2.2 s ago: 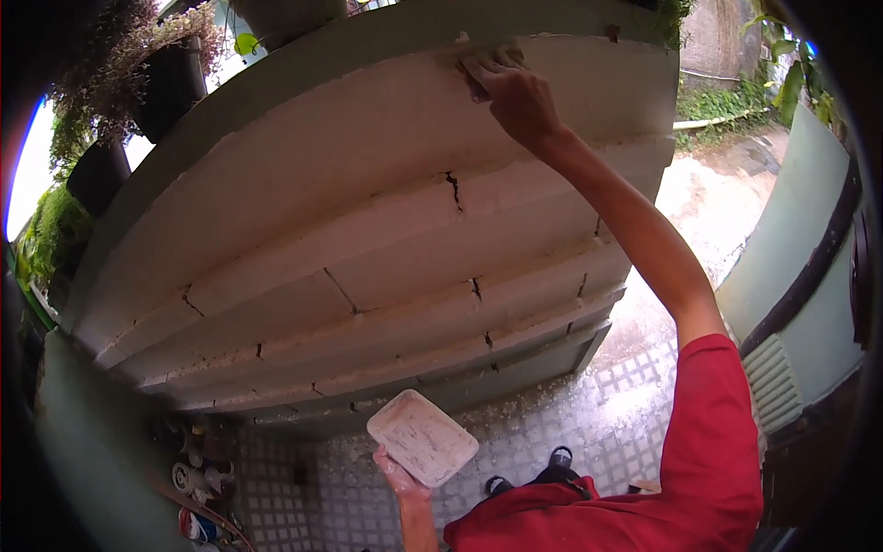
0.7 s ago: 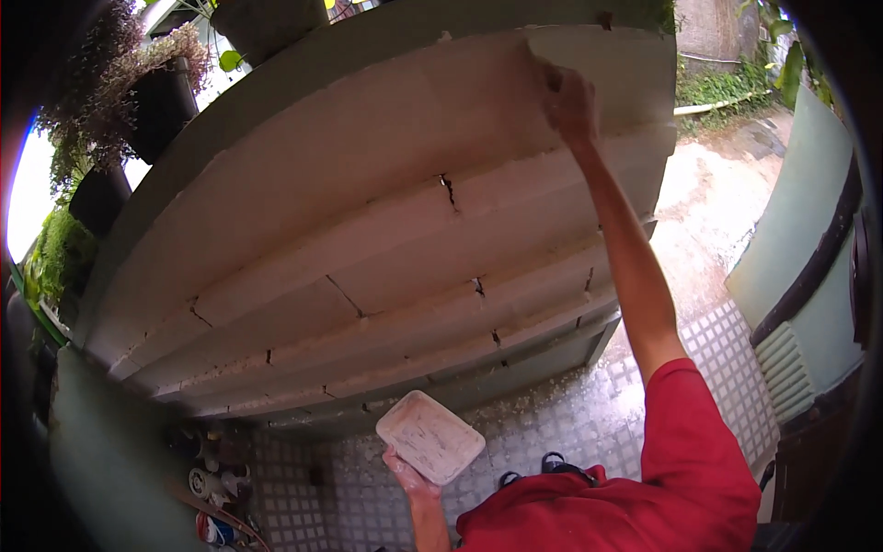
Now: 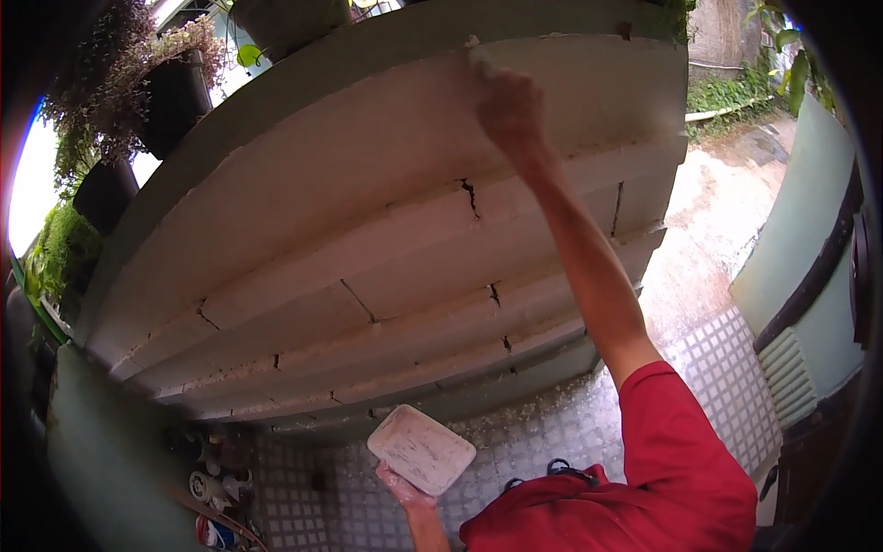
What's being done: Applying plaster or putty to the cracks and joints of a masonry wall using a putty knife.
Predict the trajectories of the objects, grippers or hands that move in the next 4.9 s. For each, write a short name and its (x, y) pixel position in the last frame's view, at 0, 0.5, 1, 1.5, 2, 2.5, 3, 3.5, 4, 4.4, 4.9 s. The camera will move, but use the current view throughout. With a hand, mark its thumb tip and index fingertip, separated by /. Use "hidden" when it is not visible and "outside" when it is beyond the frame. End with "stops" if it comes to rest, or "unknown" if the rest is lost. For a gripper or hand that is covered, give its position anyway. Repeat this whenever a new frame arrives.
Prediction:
white plastic putty tray: (421, 450) (426, 440) (463, 410) (487, 398) (500, 398) (513, 399) (520, 393) (507, 385) (484, 389) (465, 401) (464, 411)
red putty scraper: (481, 66) (486, 77) (491, 302) (521, 374) (536, 370) (535, 383) (547, 380) (541, 331) (513, 195) (491, 133) (519, 161)
left hand: (380, 461)/(393, 436) (384, 445)/(399, 419) (415, 416)/(439, 392) (448, 397)/(463, 382) (469, 394)/(473, 385) (481, 391)/(488, 378) (482, 382)/(505, 376) (465, 379)/(488, 364) (441, 390)/(463, 374) (424, 400)/(446, 384) (421, 411)/(442, 394)
right hand: (481, 95)/(482, 84) (501, 109)/(486, 82) (495, 293)/(486, 281) (520, 369)/(524, 364) (532, 366)/(535, 353) (537, 381)/(540, 365) (551, 376)/(547, 371) (558, 320)/(543, 312) (522, 181)/(516, 176) (494, 98)/(484, 100) (515, 146)/(505, 145)

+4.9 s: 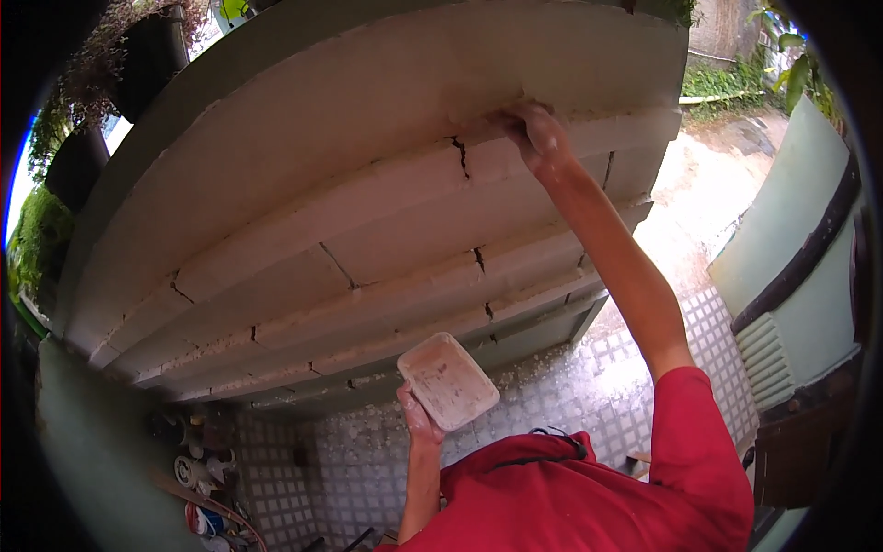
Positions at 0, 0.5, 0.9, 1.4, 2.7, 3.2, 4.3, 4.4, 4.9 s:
white plastic putty tray: (448, 381) (440, 386) (428, 393) (427, 396) (424, 400) (418, 411) (412, 415) (410, 416) (413, 407)
red putty scraper: (512, 123) (558, 88) (489, 74) (487, 76) (412, 101) (496, 92) (526, 81) (531, 78) (418, 45)
left hand: (405, 381)/(425, 364) (399, 387)/(418, 368) (387, 397)/(403, 377) (384, 401)/(400, 380) (381, 404)/(398, 383) (375, 418)/(391, 395) stops
right hand: (509, 107)/(499, 106) (564, 80)/(555, 78) (487, 107)/(492, 108) (475, 102)/(470, 82) (424, 118)/(422, 103) (507, 105)/(503, 91) (521, 78)/(510, 66) (530, 78)/(522, 65) (408, 76)/(397, 50)

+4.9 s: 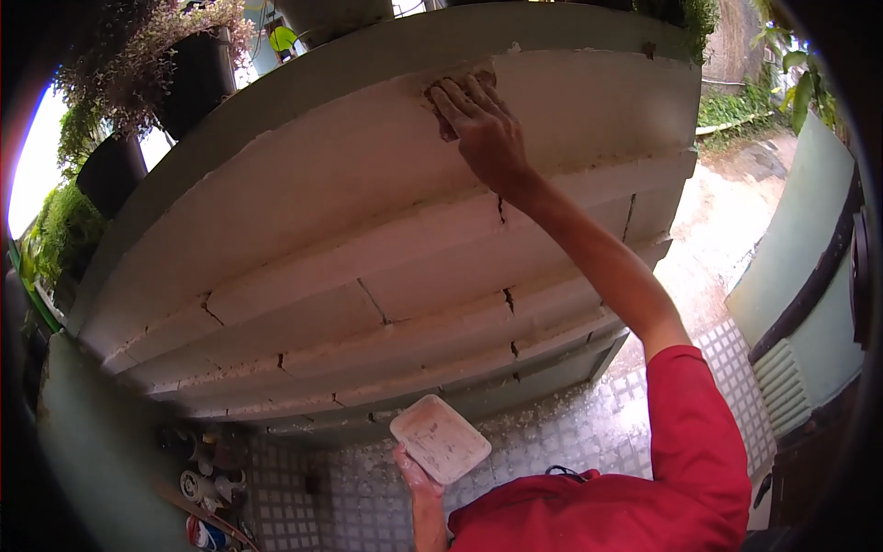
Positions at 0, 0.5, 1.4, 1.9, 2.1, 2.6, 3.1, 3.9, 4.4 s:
white plastic putty tray: (440, 439) (429, 437) (433, 439) (422, 445) (418, 448) (421, 444) (416, 449) (407, 457) (413, 454)
red putty scraper: (459, 94) (492, 93) (446, 128) (433, 156) (473, 103) (474, 101) (470, 148) (490, 199) (506, 199)
left hand: (398, 445)/(413, 424) (386, 443)/(402, 423) (389, 444)/(405, 423) (378, 451)/(396, 426) stops
right hand: (450, 123)/(440, 97) (481, 121)/(474, 104) (433, 151)/(428, 126) (419, 168)/(406, 143) (469, 157)/(456, 133) (466, 143)/(460, 128) (463, 163)/(447, 140) (508, 218)/(494, 202) (521, 179)/(506, 180)

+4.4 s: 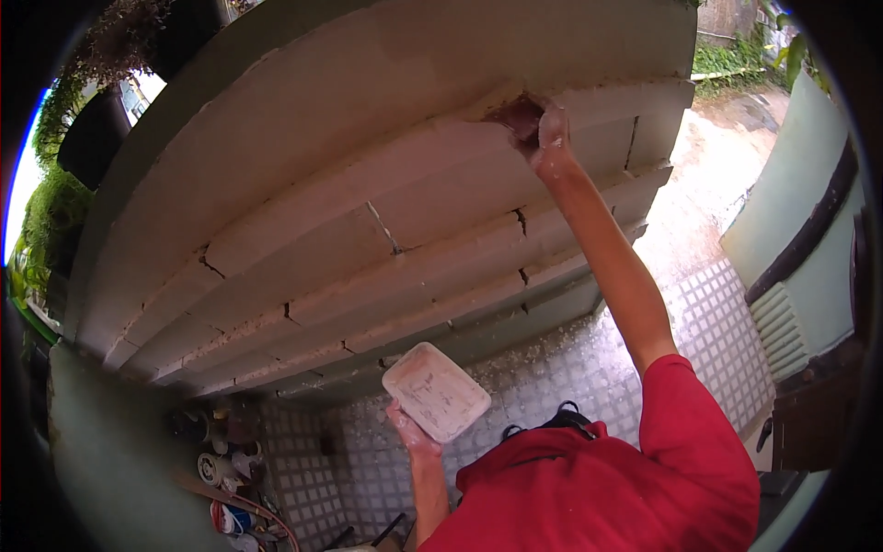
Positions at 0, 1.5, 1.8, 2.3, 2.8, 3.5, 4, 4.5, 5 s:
white plastic putty tray: (436, 392) (424, 406) (423, 398) (435, 388) (440, 385) (448, 380) (413, 379) (402, 385) (390, 391)
red putty scraper: (515, 116) (518, 36) (389, 94) (485, 79) (494, 83) (457, 111) (456, 113) (407, 79) (435, 61)
right hand: (529, 96)/(513, 98) (498, 52)/(498, 56) (408, 90)/(410, 87) (481, 90)/(470, 76) (487, 91)/(477, 77) (458, 136)/(453, 132) (466, 123)/(466, 120) (410, 106)/(414, 101) (434, 79)/(440, 85)

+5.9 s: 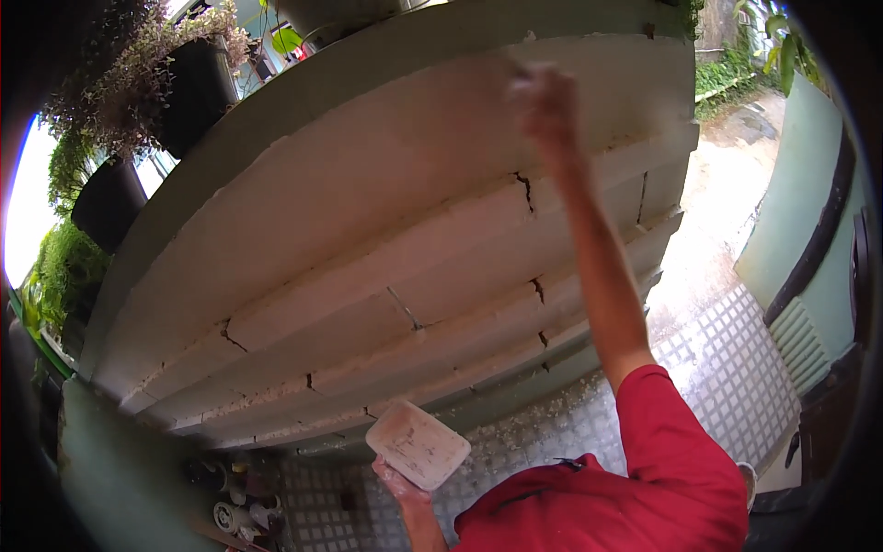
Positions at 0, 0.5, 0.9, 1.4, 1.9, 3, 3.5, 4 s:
red putty scraper: (519, 75) (377, 149) (562, 66) (375, 169) (422, 129) (430, 171) (439, 176) (453, 190)
left hand: (376, 457)/(390, 433) (382, 440)/(398, 417) (383, 448)/(398, 425) (382, 450)/(396, 425) (377, 446)/(392, 425) (364, 451)/(378, 428) (363, 448)/(376, 424) (372, 453)/(387, 428)
right hand: (483, 102)/(484, 102) (385, 159)/(391, 160) (562, 74)/(563, 79) (389, 190)/(385, 182) (418, 167)/(394, 134) (421, 196)/(402, 172) (433, 199)/(409, 177) (445, 216)/(425, 198)

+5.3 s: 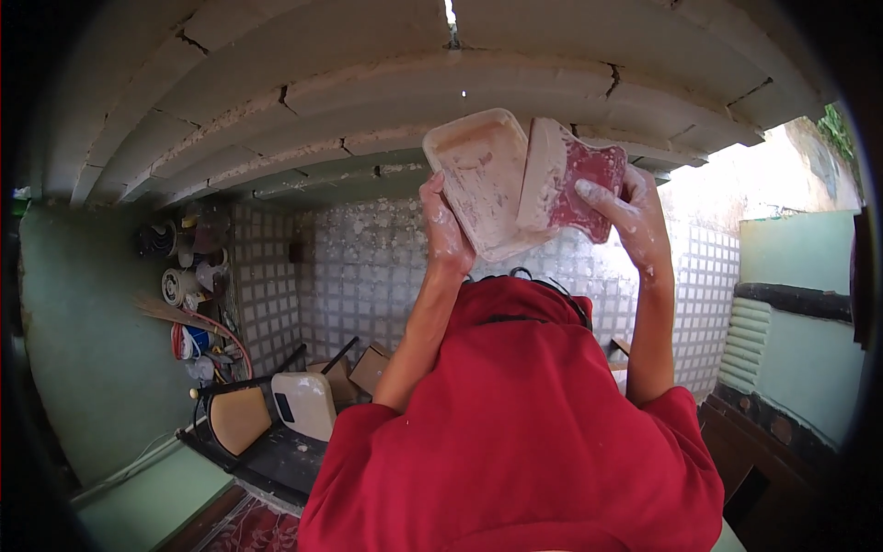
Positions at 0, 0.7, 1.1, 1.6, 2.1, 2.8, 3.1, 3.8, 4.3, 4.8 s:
white plastic putty tray: (486, 185) (518, 199) (500, 170) (486, 171) (466, 174) (455, 174) (451, 171) (441, 174) (461, 171) (441, 192)
red putty scraper: (571, 182) (533, 190) (545, 158) outside outside outside outside outside hidden hidden
left hand: (432, 173)/(469, 154) (487, 179)/(494, 169) (455, 152)/(480, 140) (430, 160)/(459, 146) (413, 161)/(442, 148) (399, 164)/(428, 149) (398, 161)/(426, 145) (388, 170)/(414, 151) (405, 162)/(433, 143) (385, 192)/(413, 168)
right hand: (581, 188)/(581, 192) (541, 191)/(545, 180) (568, 154)/(551, 147) outside outside outside unknown

